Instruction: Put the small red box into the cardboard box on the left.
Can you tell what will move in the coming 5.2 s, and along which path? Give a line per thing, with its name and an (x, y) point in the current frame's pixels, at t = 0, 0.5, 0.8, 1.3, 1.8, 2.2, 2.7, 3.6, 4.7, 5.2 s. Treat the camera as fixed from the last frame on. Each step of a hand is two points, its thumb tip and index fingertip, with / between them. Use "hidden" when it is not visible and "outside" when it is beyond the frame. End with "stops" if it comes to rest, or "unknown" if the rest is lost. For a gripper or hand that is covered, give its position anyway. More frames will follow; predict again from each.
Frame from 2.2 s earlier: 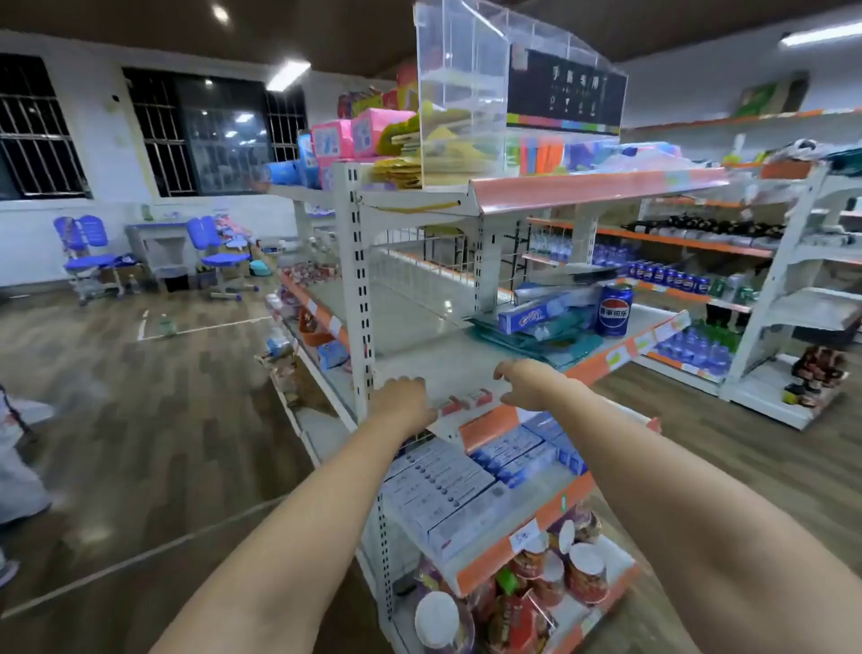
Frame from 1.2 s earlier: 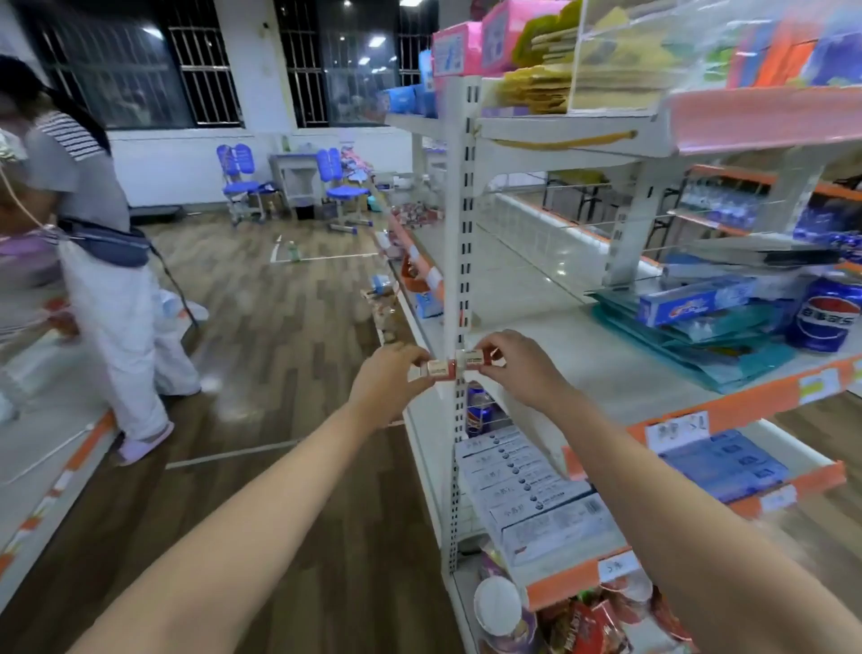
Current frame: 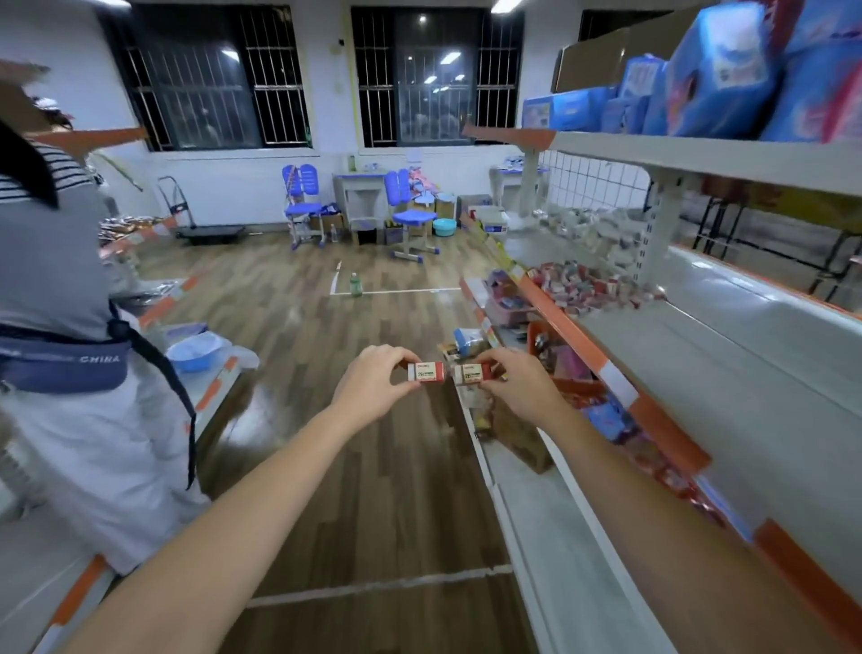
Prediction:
small red and white box: (471, 373) (435, 274) (438, 242) (439, 209) (446, 197) (465, 193) (473, 198) (471, 208) hidden (468, 204)
small red and white box: (427, 371) (406, 271) (414, 240) (424, 208) (438, 198) (460, 195) (476, 201) (482, 205) (476, 215) (474, 218)
left hand: (419, 377)/(419, 361) (402, 275)/(403, 267) (410, 244)/(411, 237) (422, 211)/(422, 206) (435, 200)/(437, 196) (456, 198)/(459, 193) (471, 202)/(475, 198) (478, 206)/(483, 201) (474, 211)/(481, 213) (475, 212)/(478, 217)
right hand: (479, 378)/(475, 361) (439, 279)/(437, 270) (440, 248)/(440, 239) (441, 214)/(441, 208) (446, 203)/(450, 198) (467, 199)/(470, 195) (475, 201)/(479, 201) (472, 211)/(476, 213) (486, 213)/(484, 219) (487, 214)/(484, 220)

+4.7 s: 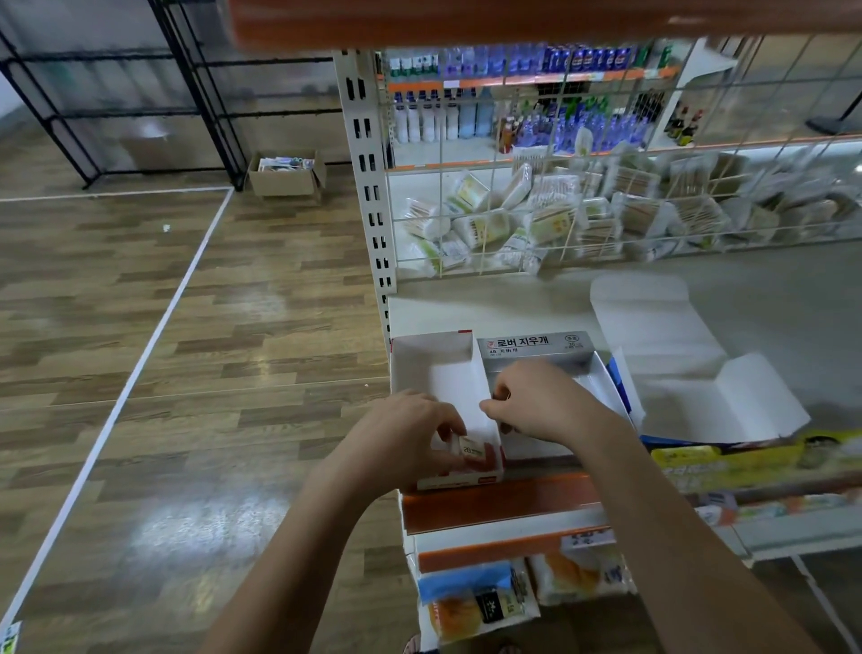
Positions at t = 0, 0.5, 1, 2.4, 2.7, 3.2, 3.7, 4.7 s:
small red and white box: (467, 449) (474, 462) (479, 460) stops
left hand: (473, 450)/(473, 421) (476, 446)/(476, 441) (482, 452)/(471, 446) (495, 421)/(485, 411) (626, 333)/(611, 327) outside outside outside
right hand: (484, 400)/(511, 418) (488, 401)/(510, 422) (492, 399)/(511, 424) (502, 385)/(532, 421) (645, 354)/(644, 363) outside outside outside

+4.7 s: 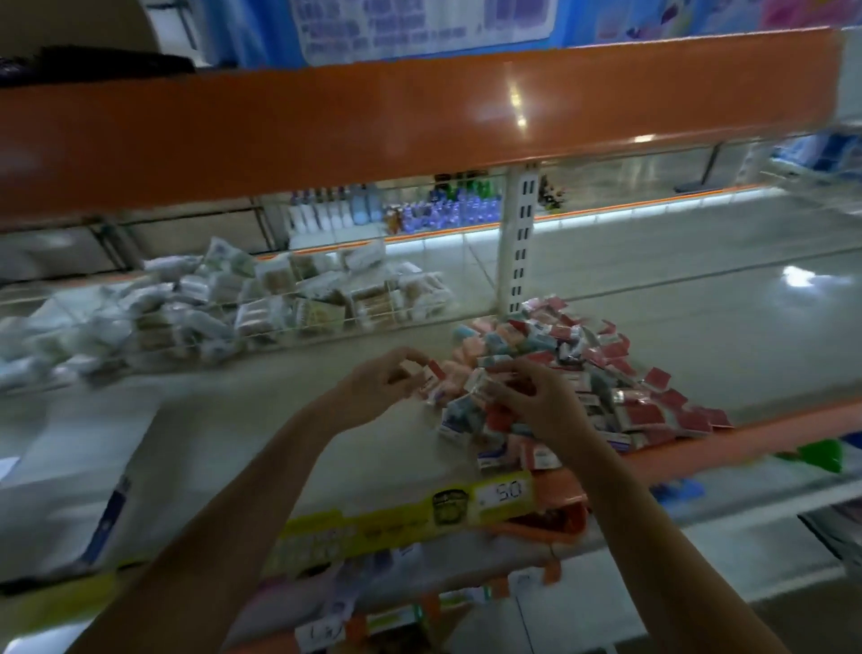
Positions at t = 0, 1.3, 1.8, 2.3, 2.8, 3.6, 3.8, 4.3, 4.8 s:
small red and white box: (480, 383) outside outside outside outside stops
small red and white box: (427, 376) outside outside outside outside outside outside outside outside
left hand: (422, 374)/(434, 368) outside outside outside outside outside outside outside outside
right hand: (486, 383)/(482, 368) outside outside outside outside outside outside outside outside

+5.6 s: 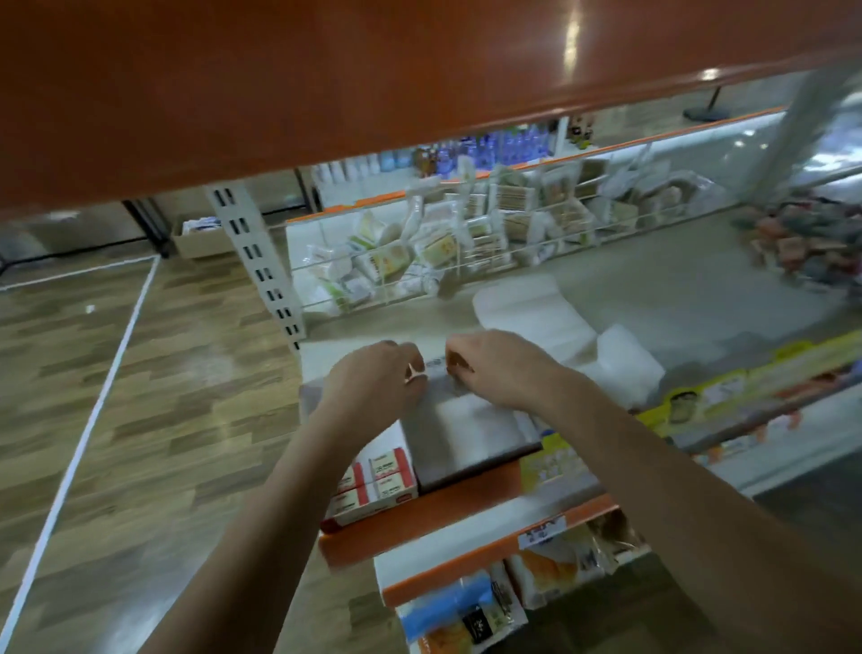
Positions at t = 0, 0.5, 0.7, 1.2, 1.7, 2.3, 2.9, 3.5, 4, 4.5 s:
small red and white box: hidden hidden hidden hidden hidden outside outside (724, 374) (460, 404) (344, 432)
small red and white box: hidden hidden hidden hidden hidden outside outside (730, 424) (425, 456) (282, 434)
left hand: (426, 368)/(424, 358) (809, 316)/(786, 277) outside outside outside outside outside (723, 441)/(709, 415) (429, 470)/(406, 446) (291, 448)/(270, 425)
right hand: (450, 361)/(454, 364) (828, 303)/(820, 265) outside outside outside outside outside (744, 392)/(716, 388) (469, 421)/(440, 404) (346, 439)/(329, 424)

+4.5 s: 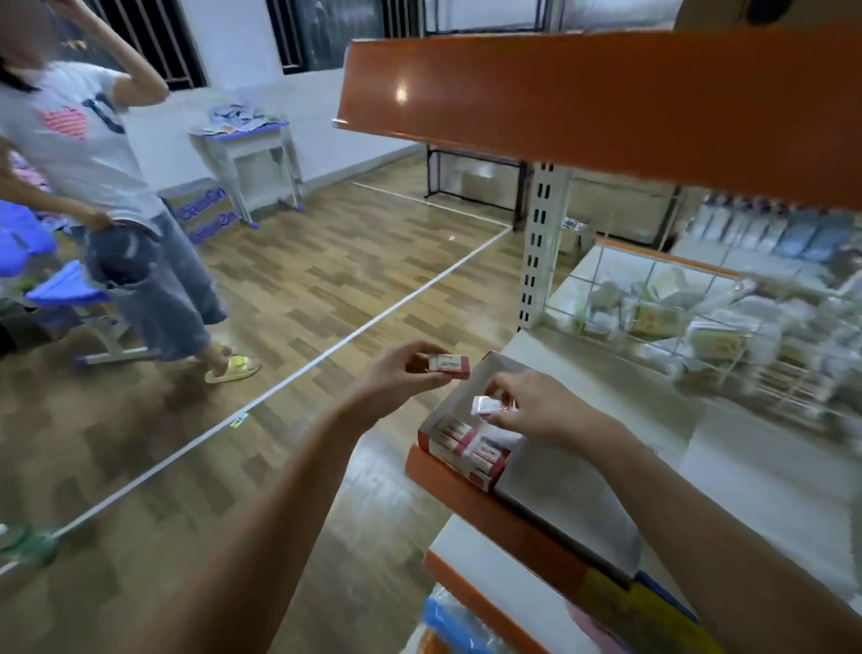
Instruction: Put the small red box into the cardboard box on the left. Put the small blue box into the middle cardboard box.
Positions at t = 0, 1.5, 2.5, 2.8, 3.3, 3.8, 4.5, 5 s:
small red and white box: (489, 406) hidden (468, 415) stops
small red and white box: (450, 364) (503, 425) (505, 421) (502, 434) stops
left hand: (448, 378)/(449, 354) (513, 429)/(528, 412) (504, 411)/(517, 417) (505, 424)/(506, 429) (525, 420)/(527, 416) outside/(861, 494) unknown
right hand: (485, 410)/(485, 392) (527, 414)/(539, 443) (529, 417)/(535, 443) (532, 418)/(536, 448) (545, 406)/(550, 427) outside unknown

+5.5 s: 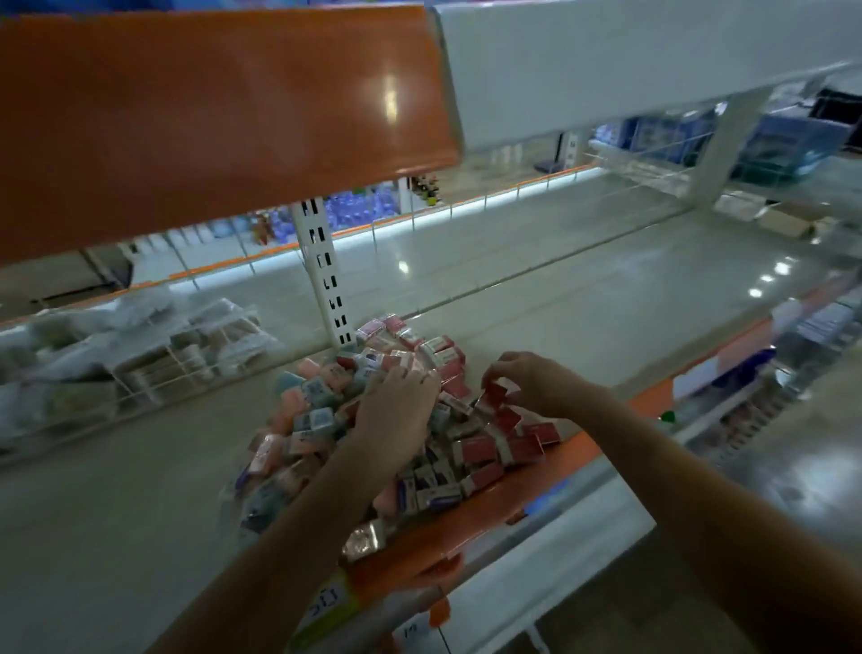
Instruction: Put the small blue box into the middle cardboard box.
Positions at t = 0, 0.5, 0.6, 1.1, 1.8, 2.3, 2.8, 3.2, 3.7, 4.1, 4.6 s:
small red and white box: (492, 395) (508, 379) (505, 373) (372, 451) outside hidden hidden hidden outside outside outside
small pale blue box: hidden (417, 387) (403, 381) (300, 477) outside hidden hidden hidden outside outside outside
left hand: (424, 404)/(434, 376) (428, 397)/(417, 374) (419, 391)/(407, 374) (306, 491)/(313, 455) outside unknown
right hand: (503, 397)/(483, 381) (508, 376)/(497, 363) (507, 364)/(500, 354) (383, 421)/(374, 437) outside outside unknown

